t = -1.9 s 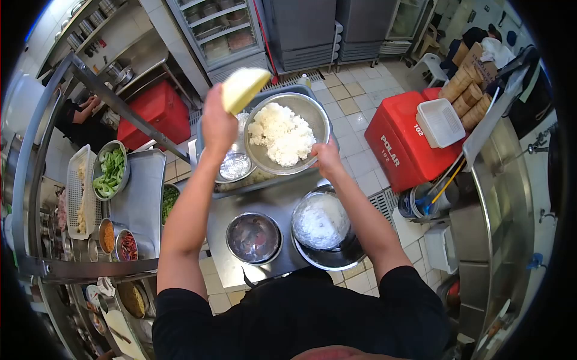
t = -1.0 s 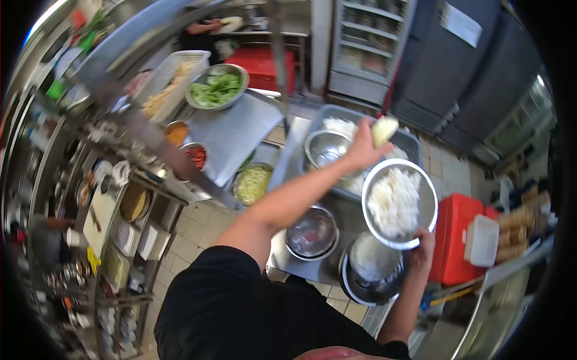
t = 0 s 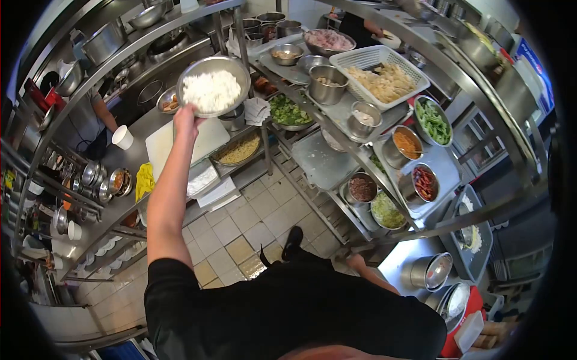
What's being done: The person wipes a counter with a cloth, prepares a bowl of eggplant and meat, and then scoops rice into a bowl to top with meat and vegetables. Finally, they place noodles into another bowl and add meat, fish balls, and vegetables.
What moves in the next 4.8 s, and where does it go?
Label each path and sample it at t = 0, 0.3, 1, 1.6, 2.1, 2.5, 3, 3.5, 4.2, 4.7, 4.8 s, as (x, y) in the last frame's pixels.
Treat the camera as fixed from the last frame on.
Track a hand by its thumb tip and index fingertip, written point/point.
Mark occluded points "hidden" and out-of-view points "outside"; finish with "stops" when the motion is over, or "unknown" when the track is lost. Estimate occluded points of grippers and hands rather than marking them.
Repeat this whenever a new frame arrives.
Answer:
large steel bowl of rice: (214, 87) (207, 69) (213, 68) stops
shiny empty steel bowl: (463, 229) (463, 229) (463, 229) (463, 229) (463, 229) (466, 224) (482, 254) (473, 255) stops
handful of white rice: hidden hidden hidden hidden hidden hidden hidden hidden (466, 236) (476, 240) (469, 251)
left hand: (194, 106)/(195, 106) (194, 78)/(194, 79) (196, 76)/(197, 77) (177, 81)/(181, 84) (228, 130)/(227, 131) (266, 194)/(266, 196) (276, 216)/(275, 220) (265, 240)/(265, 240) (257, 261)/(255, 264) (247, 237)/(248, 237) (248, 218)/(250, 218)
right hand: (348, 262)/(350, 259) (343, 256)/(346, 256) (318, 224)/(316, 222) (304, 219)/(306, 220) (404, 282)/(402, 288) (466, 237)/(471, 233) (477, 235)/(482, 236) (456, 233)/(462, 233) (473, 224)/(467, 229) (482, 235)/(478, 230) (476, 246)/(472, 240)

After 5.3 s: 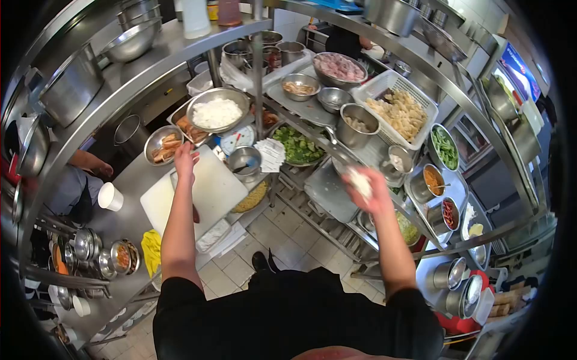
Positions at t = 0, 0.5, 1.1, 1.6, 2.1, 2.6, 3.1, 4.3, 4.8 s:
large steel bowl of rice: (218, 110) (216, 111) (217, 111) (217, 111) (216, 112) (201, 97) (265, 265) (354, 243) (346, 229)
handful of white rice: (361, 184) (224, 101) hidden hidden (330, 185) (493, 250) hidden hidden hidden
handful of diced meat: hidden hidden hidden hidden hidden hidden hidden (375, 214) (349, 232)
left hand: (189, 143)/(191, 144) (192, 123)/(192, 124) (189, 122)/(190, 123) (188, 117)/(191, 122) (198, 121)/(199, 122) (186, 127)/(189, 125) (244, 284)/(243, 282) (338, 253)/(340, 252) (333, 245)/(333, 241)
right hand: (362, 169)/(351, 173) (216, 97)/(229, 94) (207, 95)/(220, 99) (211, 88)/(215, 94) (329, 173)/(329, 179) (504, 251)/(496, 250) (421, 264)/(421, 260) (370, 213)/(369, 212) (369, 238)/(367, 229)

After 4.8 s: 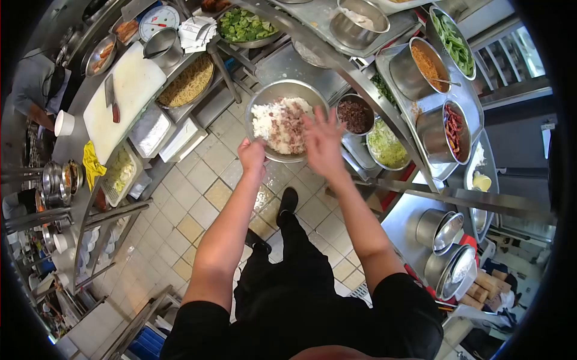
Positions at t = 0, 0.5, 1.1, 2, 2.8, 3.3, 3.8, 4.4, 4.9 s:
large steel bowl of rice: (288, 121) (253, 168) (283, 180) (286, 142) (291, 135) (289, 136) (277, 145) (265, 181) (281, 150)
handful of diced meat: (288, 124) (259, 172) (287, 180) (291, 141) (297, 135) hidden hidden hidden hidden
handful of shredded lettuce: hidden hidden hidden (387, 145) (373, 126) (287, 131) (274, 143) (262, 180) (278, 150)
left hand: (263, 141)/(263, 137) (235, 191)/(231, 185) (260, 199)/(260, 191) (263, 159)/(264, 156) (267, 148)/(269, 146) (264, 152)/(265, 151) (251, 164)/(252, 160) (249, 199)/(247, 195) (265, 169)/(264, 163)
right hand: (311, 134)/(309, 119) (381, 152)/(401, 150) (388, 147)/(394, 142) (384, 147)/(394, 140) (369, 127)/(375, 122) (314, 132)/(312, 128) (386, 131)/(392, 130) (373, 102)/(385, 94) (387, 100)/(393, 96)

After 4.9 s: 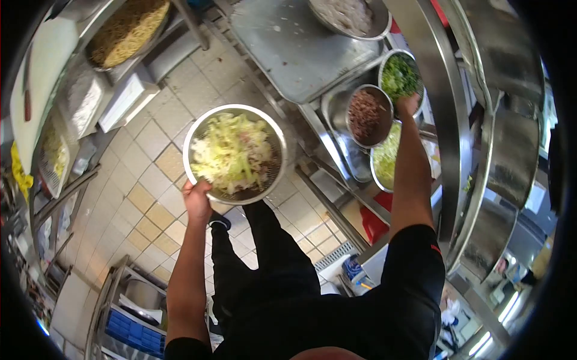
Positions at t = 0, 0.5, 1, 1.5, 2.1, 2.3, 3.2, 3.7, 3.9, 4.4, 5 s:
large steel bowl of rice: (234, 154) (223, 163) (145, 282) (82, 309) (55, 300) (47, 287) (30, 260) stops
handful of shredded lettuce: (231, 151) (217, 162) (135, 279) (84, 311) (58, 303) (51, 291) (30, 260) stops
handful of chopped scallions: (406, 94) (314, 158) (134, 273) (77, 313) (52, 297) (45, 292) (27, 258) stops
left hand: (208, 185)/(206, 176) (200, 194)/(198, 189) (140, 293)/(139, 289) (96, 320)/(93, 317) (67, 309)/(65, 308) (59, 297)/(57, 296) (21, 249)/(23, 247) (16, 240)/(17, 238) unknown
right hand: (403, 97)/(412, 94) (396, 107)/(402, 94) (138, 312)/(119, 301) (80, 336)/(75, 331) (50, 314)/(48, 312) unknown

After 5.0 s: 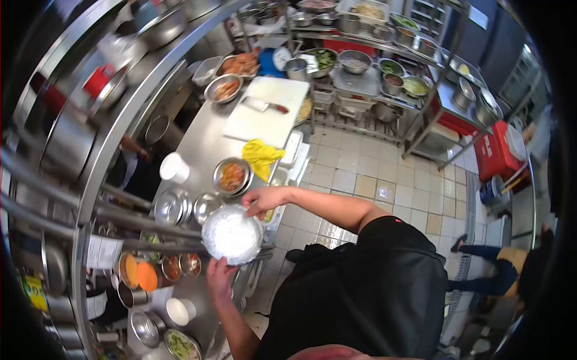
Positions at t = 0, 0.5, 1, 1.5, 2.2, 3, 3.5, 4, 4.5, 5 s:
shallow silver dish: (232, 235) (389, 153) (378, 50) (354, 8) stops
paper order ticket: (95, 310) (95, 310) (95, 310) (95, 310) (95, 310) (95, 310) (95, 310) (95, 310) (102, 293) (96, 277)
left hand: (223, 258)/(224, 253) (296, 273)/(297, 273) (341, 261)/(341, 262) (376, 219)/(375, 220) (367, 249)/(365, 248) (372, 322)/(376, 321) (317, 320)/(311, 323) (212, 334)/(211, 330) (98, 299)/(98, 299) (110, 303)/(106, 294)
right hand: (247, 215)/(253, 211) (411, 156)/(408, 156) (410, 49)/(406, 47) (400, 131)/(395, 131) (389, 127)/(389, 126) (316, 181)/(309, 174) (270, 159)/(260, 150) (265, 161)/(253, 151) (317, 181)/(313, 169) (246, 194)/(241, 187)

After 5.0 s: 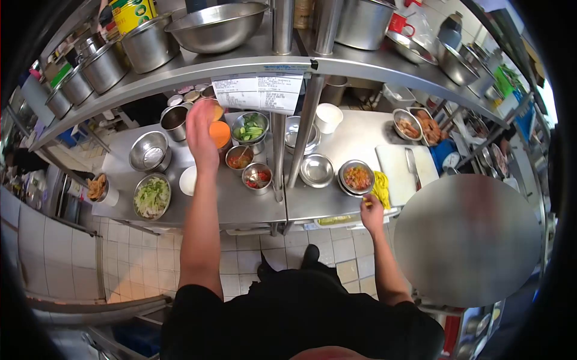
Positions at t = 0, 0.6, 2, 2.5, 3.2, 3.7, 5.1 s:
small steel bowl: (301, 133) (303, 132) (435, 258) (414, 235) (417, 219) (417, 220) (420, 223)
left hand: (203, 118)/(208, 108) (264, 340)/(266, 341) (410, 232)/(406, 223) (415, 202)/(409, 195) (406, 204)/(403, 200) (427, 215)/(428, 211) (434, 215)/(433, 213)
right hand: (363, 202)/(366, 195) (312, 122)/(314, 122) (443, 262)/(442, 262) (423, 236)/(424, 236) (426, 222)/(427, 221) (423, 223)/(425, 222) (428, 226)/(430, 225)

